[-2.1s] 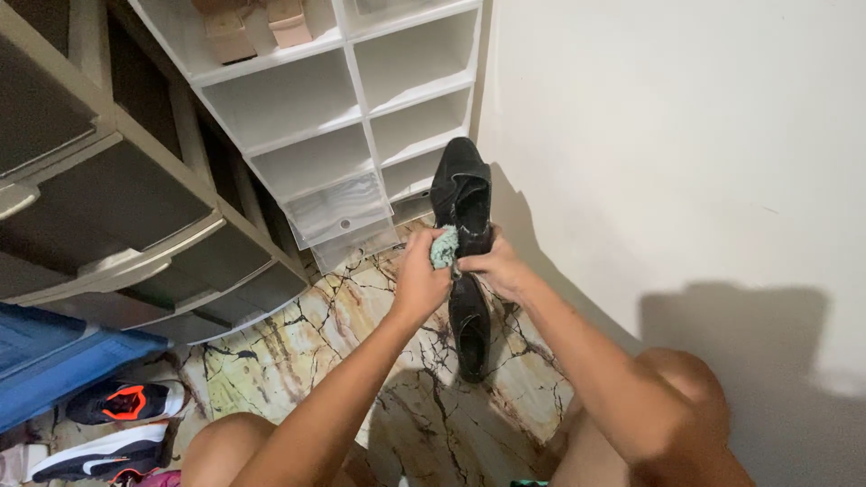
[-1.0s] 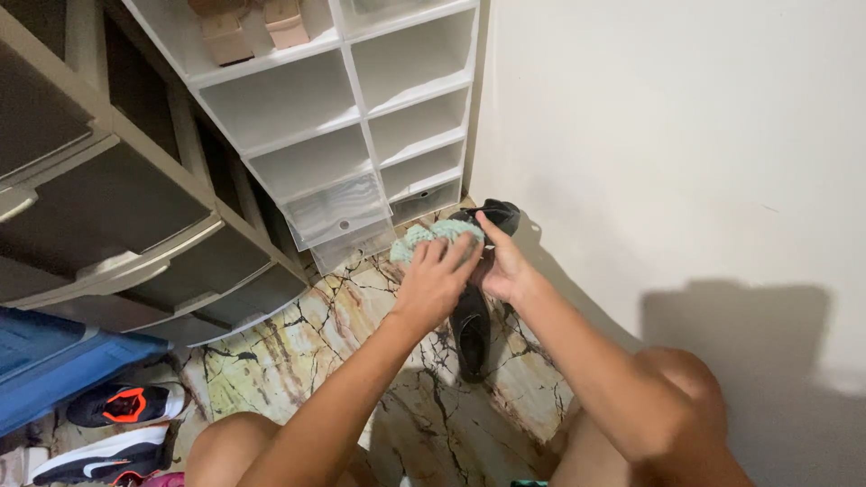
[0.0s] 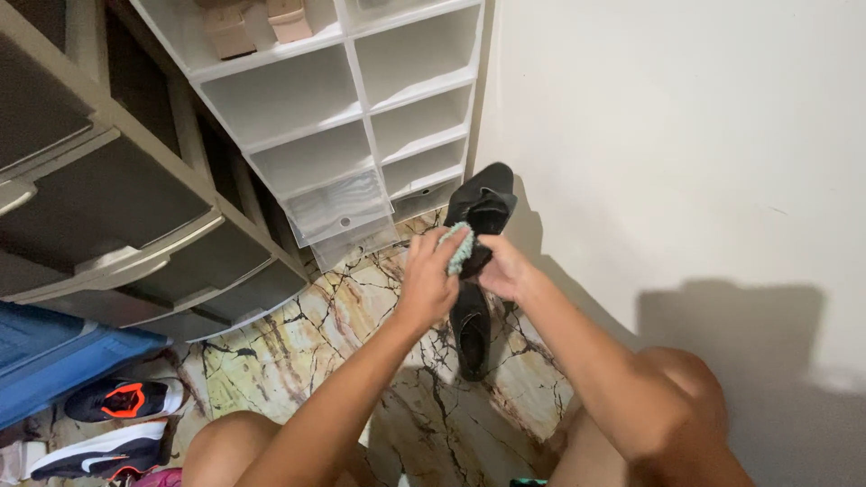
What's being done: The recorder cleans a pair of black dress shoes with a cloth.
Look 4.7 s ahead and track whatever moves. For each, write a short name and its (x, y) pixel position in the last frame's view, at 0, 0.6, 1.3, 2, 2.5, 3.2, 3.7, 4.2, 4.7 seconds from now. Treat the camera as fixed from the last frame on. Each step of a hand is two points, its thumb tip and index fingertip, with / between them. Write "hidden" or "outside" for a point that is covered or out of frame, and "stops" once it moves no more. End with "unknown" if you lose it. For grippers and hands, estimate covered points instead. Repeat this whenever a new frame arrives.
black leather dress shoe: (480, 212) (455, 202) (417, 218) (464, 218) (467, 220) (468, 222) (477, 221) (475, 220) (468, 227)
mint green cloth: (457, 246) (434, 244) (393, 285) (417, 281) (426, 278) (407, 275) (413, 266) (424, 270) (421, 274)
left hand: (447, 276)/(465, 228) (441, 252)/(436, 232) (406, 255)/(392, 259) (445, 251)/(432, 225) (445, 242)/(441, 239) (414, 247)/(411, 247) (425, 224)/(416, 230) (430, 227)/(422, 234) (436, 228)/(437, 233)
right hand: (474, 240)/(459, 241) (463, 263)/(474, 241) (439, 278)/(443, 246) (479, 223)/(455, 233) (485, 226)/(464, 236) (480, 228)/(471, 219) (502, 206)/(458, 218) (501, 206)/(469, 216) (493, 212)/(465, 228)

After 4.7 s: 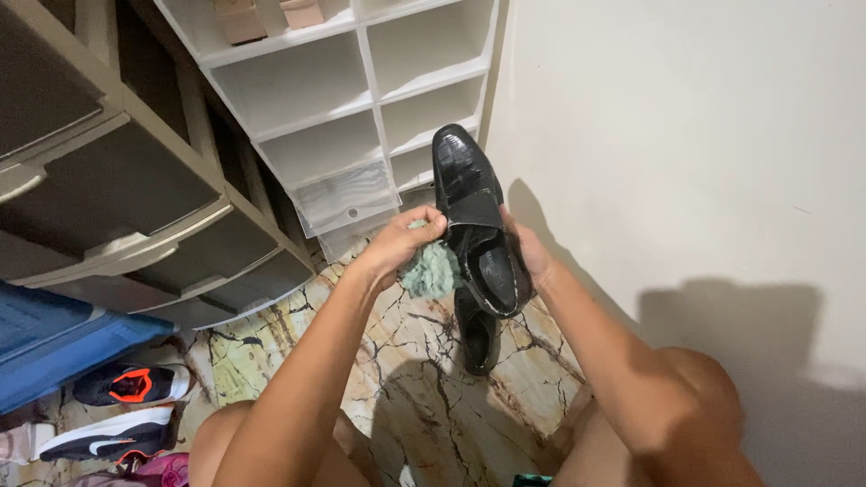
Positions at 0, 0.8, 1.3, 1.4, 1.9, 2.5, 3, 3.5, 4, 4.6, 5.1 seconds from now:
black leather dress shoe: (478, 221) (470, 225) (474, 222) (473, 223) (470, 223) (479, 218) (473, 220) (450, 255) (467, 240) (464, 255) (463, 278)
mint green cloth: (429, 268) (430, 236) (423, 265) (426, 266) (430, 281) (369, 245) (434, 190) (393, 181) (400, 225) (433, 197) (441, 229)
left hand: (445, 221)/(446, 227) (448, 247)/(437, 242) (436, 237)/(443, 228) (441, 231)/(443, 224) (454, 236)/(446, 240) (388, 205)/(371, 213) (438, 223)/(444, 188) (396, 204)/(402, 183) (387, 205)/(389, 173) (427, 222)/(452, 186) (426, 231)/(444, 218)
right hand: (503, 206)/(474, 221) (494, 210)/(471, 229) (501, 208)/(472, 222) (497, 213)/(470, 226) (495, 207)/(466, 227) (501, 200)/(452, 221) (497, 204)/(464, 223) (469, 234)/(446, 254) (492, 222)/(459, 242) (474, 233)/(454, 257) (451, 263)/(448, 248)

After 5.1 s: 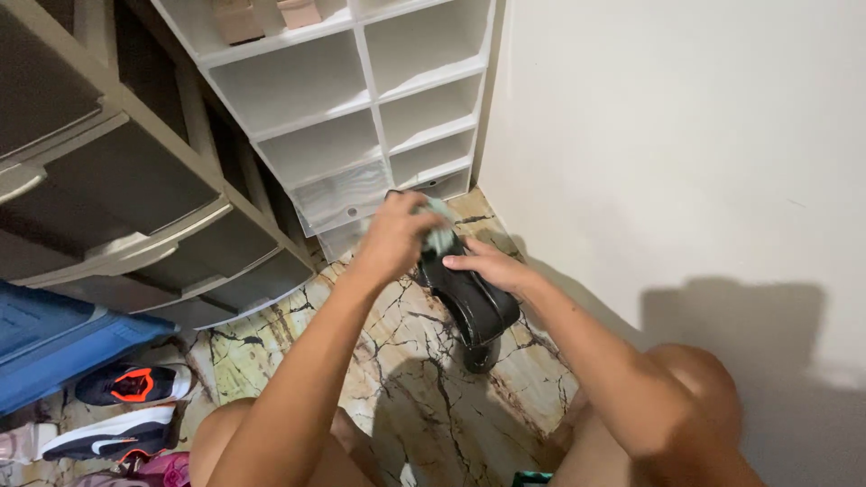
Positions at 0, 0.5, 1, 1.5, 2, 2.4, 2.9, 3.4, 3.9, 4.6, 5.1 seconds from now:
black leather dress shoe: (460, 275) (451, 269) (465, 292) (471, 275) (465, 266) (448, 269) (467, 211) (439, 248) (457, 232) (441, 230) (454, 235)
mint green cloth: (437, 226) (398, 206) (460, 254) (460, 258) (458, 239) (431, 215) (465, 241) (421, 201) (435, 216) (409, 234) (414, 243)
left hand: (422, 227)/(440, 214) (390, 215)/(402, 204) (443, 269)/(457, 266) (439, 265)/(453, 260) (446, 253)/(456, 238) (421, 220)/(421, 198) (448, 262)/(458, 239) (410, 207)/(409, 182) (423, 225)/(424, 198) (411, 247)/(418, 222) (442, 262)/(428, 228)
right hand: (448, 260)/(445, 245) (445, 286)/(445, 256) (450, 294)/(449, 243) (472, 223)/(483, 240) (478, 217)/(474, 224) (450, 237)/(460, 228) (474, 211)/(488, 209) (434, 262)/(475, 212) (455, 243)/(483, 214) (462, 235)/(461, 212) (473, 231)/(452, 225)

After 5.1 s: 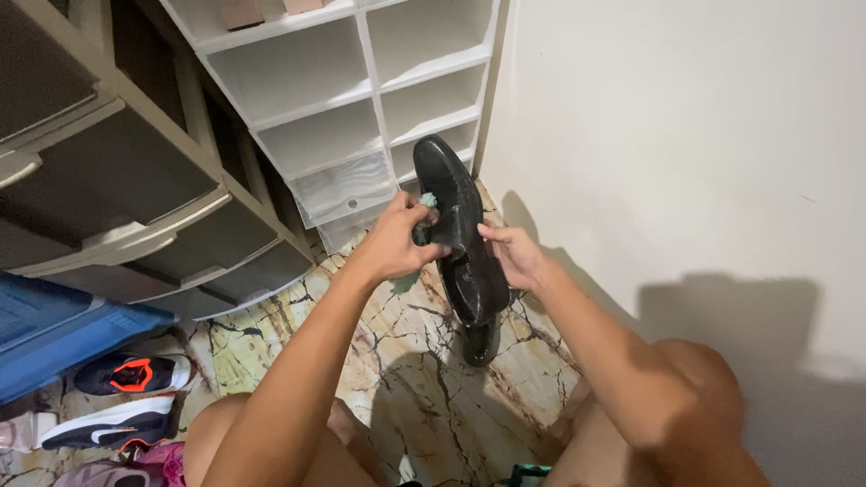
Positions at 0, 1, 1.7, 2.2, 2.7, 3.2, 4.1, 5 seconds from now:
black leather dress shoe: (459, 230) (445, 257) (449, 265) (459, 283) (458, 276) (454, 267) (458, 245) (463, 224)
mint green cloth: (418, 238) (428, 226) (429, 200) (426, 269) (441, 265) (455, 226) (413, 210) (421, 210)
left hand: (447, 257)/(432, 223) (447, 264)/(432, 239) (417, 239)/(440, 214) (428, 249)/(446, 228) (439, 254)/(453, 231) (444, 249)/(461, 221) (414, 227)/(415, 204) (403, 218)/(418, 195)
right hand: (479, 226)/(457, 219) (460, 273)/(450, 233) (473, 270)/(448, 241) (474, 268)/(452, 248) (467, 253)/(466, 224) (472, 240)/(467, 212) (492, 228)/(479, 211) (497, 215)/(491, 196)

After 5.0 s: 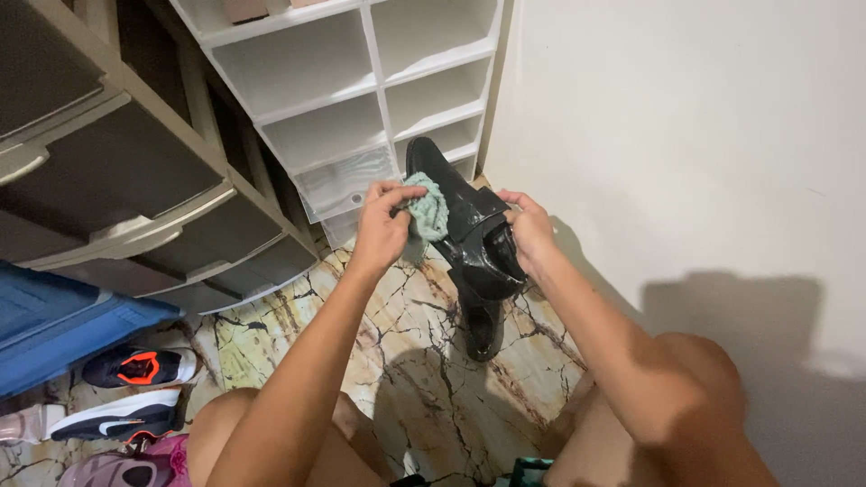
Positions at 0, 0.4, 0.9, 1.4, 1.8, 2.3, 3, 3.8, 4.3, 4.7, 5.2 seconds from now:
black leather dress shoe: (467, 223) (472, 218) (481, 203) (487, 205) (481, 202) (489, 208) (493, 207) (465, 223) (452, 228) stops
mint green cloth: (425, 208) (442, 213) (479, 235) (500, 259) (480, 234) (508, 260) (509, 255) (431, 199) (415, 193) (389, 182) (422, 212)
left hand: (408, 216)/(422, 193) (448, 231)/(443, 207) (478, 255)/(482, 234) (492, 277)/(493, 250) (476, 255)/(478, 232) (498, 277)/(508, 256) (498, 276)/(505, 251) (431, 215)/(429, 190) (413, 206)/(412, 186) (391, 186)/(392, 168) (412, 206)/(428, 192)
right hand: (501, 215)/(495, 195) (512, 213)/(506, 195) (524, 207)/(522, 188) (530, 214)/(529, 197) (523, 215)/(520, 197) (530, 217)/(522, 201) (529, 214)/(519, 199) (500, 217)/(490, 192) (488, 215)/(472, 195) (490, 222)/(470, 201) (485, 225)/(463, 208)

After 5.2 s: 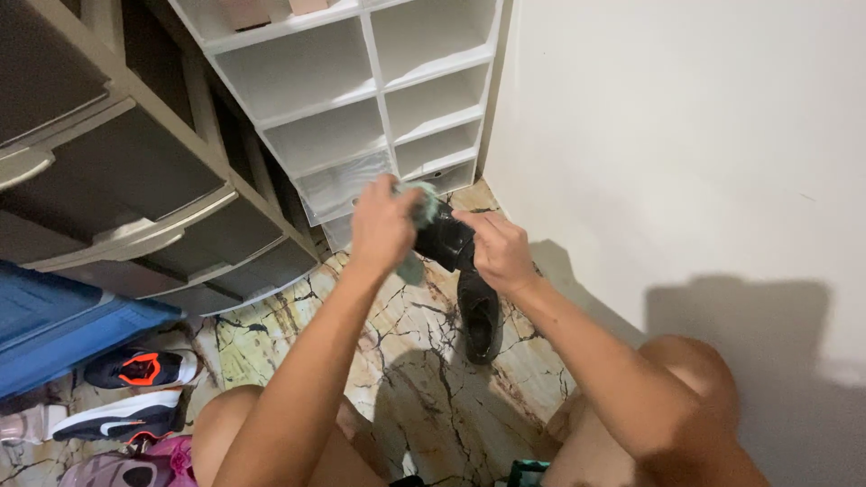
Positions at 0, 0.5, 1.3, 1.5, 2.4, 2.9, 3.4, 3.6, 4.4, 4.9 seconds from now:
black leather dress shoe: (444, 237) (449, 238) (461, 224) (453, 224) (453, 214) (458, 216) (463, 219) stops
mint green cloth: (418, 216) (433, 222) (433, 228) (404, 221) (339, 125) (317, 111) (302, 114) (322, 90) (328, 80) (297, 85)
left hand: (408, 211)/(424, 197) (422, 226)/(438, 203) (429, 230)/(432, 215) (400, 210)/(397, 204) (316, 141)/(326, 118) (295, 111)/(273, 76) (318, 115)/(294, 102) (346, 107)/(338, 107) (335, 107)/(323, 95) (290, 99)/(282, 73)
right hand: (479, 229)/(458, 213) (483, 230)/(463, 209) (494, 214)/(490, 196) (488, 213)/(481, 194) (485, 194)/(476, 180) (492, 201)/(482, 186) (492, 200)/(486, 188) (495, 203)/(486, 189) (498, 208)/(489, 191) (502, 211)/(490, 193)

